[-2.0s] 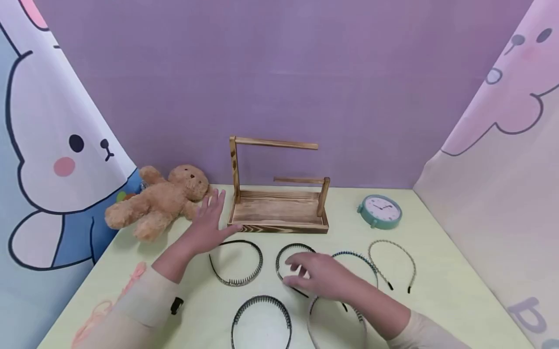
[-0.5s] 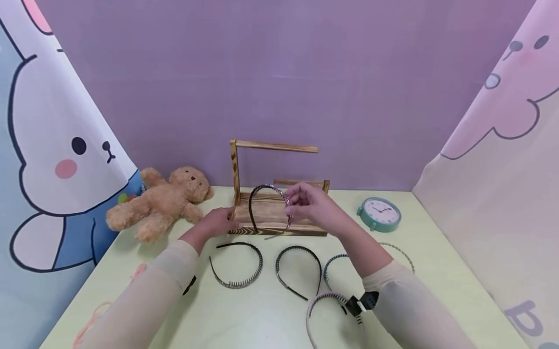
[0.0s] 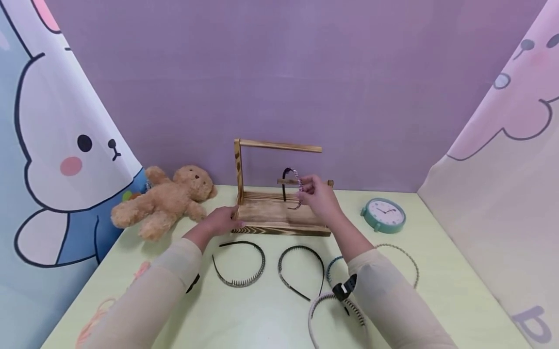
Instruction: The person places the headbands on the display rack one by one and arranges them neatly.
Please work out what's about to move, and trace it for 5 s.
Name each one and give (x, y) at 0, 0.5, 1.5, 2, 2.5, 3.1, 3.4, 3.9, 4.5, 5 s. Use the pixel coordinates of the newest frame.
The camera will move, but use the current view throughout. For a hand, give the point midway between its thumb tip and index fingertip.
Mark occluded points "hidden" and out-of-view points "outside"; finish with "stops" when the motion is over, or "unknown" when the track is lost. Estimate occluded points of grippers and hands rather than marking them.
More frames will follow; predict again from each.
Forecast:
black toothed headband with pink beads: (292, 188) (319, 191) (325, 201) stops
pale pink headband: (338, 323) (338, 323) (338, 323) (338, 323) (333, 324) (298, 265) (289, 219) (285, 190) (310, 196) (310, 195)
right hand: (295, 188) (321, 191) (326, 229) (342, 302) (341, 301) (317, 258) (300, 222) (293, 196) (310, 195) (317, 198)

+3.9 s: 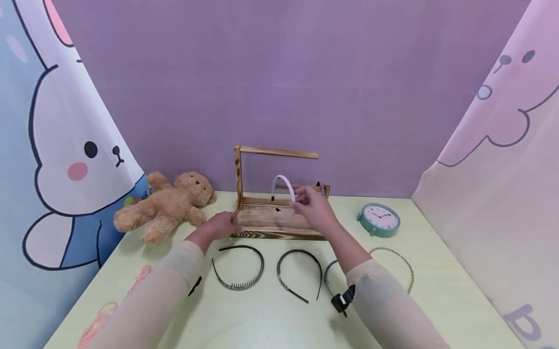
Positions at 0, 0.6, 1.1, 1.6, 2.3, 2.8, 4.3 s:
pale pink headband: (283, 194) (307, 200) stops
black toothed headband with dark and silver trim: (300, 273) (300, 273) (300, 273) (299, 275) (289, 265) (278, 238) (293, 201)
right hand: (291, 199) (308, 199) (314, 201) (281, 268) (278, 276) (273, 240) (295, 212)

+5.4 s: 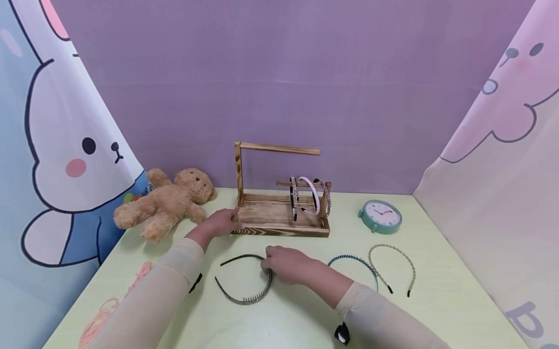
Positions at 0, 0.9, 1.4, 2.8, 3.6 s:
black toothed headband with pale beads: (245, 279) (275, 238) (309, 176) (267, 154) (245, 157)
right hand: (268, 274) (280, 239) (318, 182) (266, 151) (243, 157)

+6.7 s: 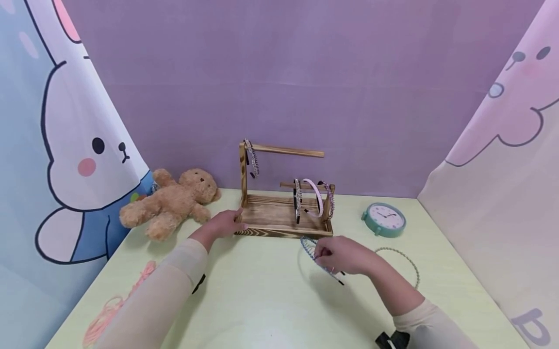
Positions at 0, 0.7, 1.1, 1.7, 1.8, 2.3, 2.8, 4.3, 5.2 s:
blue beaded headband: (323, 259) (340, 194) (342, 164) (309, 150) (302, 150) (275, 156) (267, 166) stops
right hand: (316, 263) (343, 196) (342, 168) (310, 157) (304, 156) (277, 162) (268, 169) (361, 216) (369, 272)

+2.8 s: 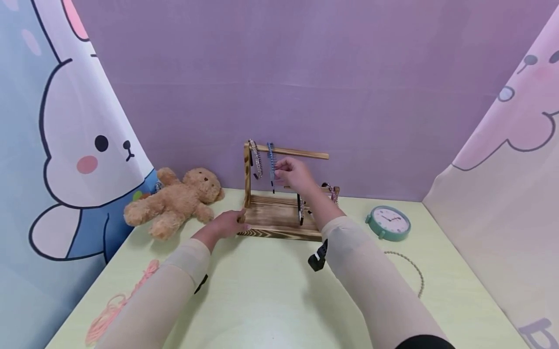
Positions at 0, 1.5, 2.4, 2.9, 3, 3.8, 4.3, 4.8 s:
thin pearl headband: (403, 274) (403, 274) (392, 276) (375, 259) (372, 250) (362, 173) (336, 153) (302, 151)
right hand: (273, 170) (366, 219) (373, 276) (359, 261) (360, 251) (368, 179) (341, 160) (305, 157)

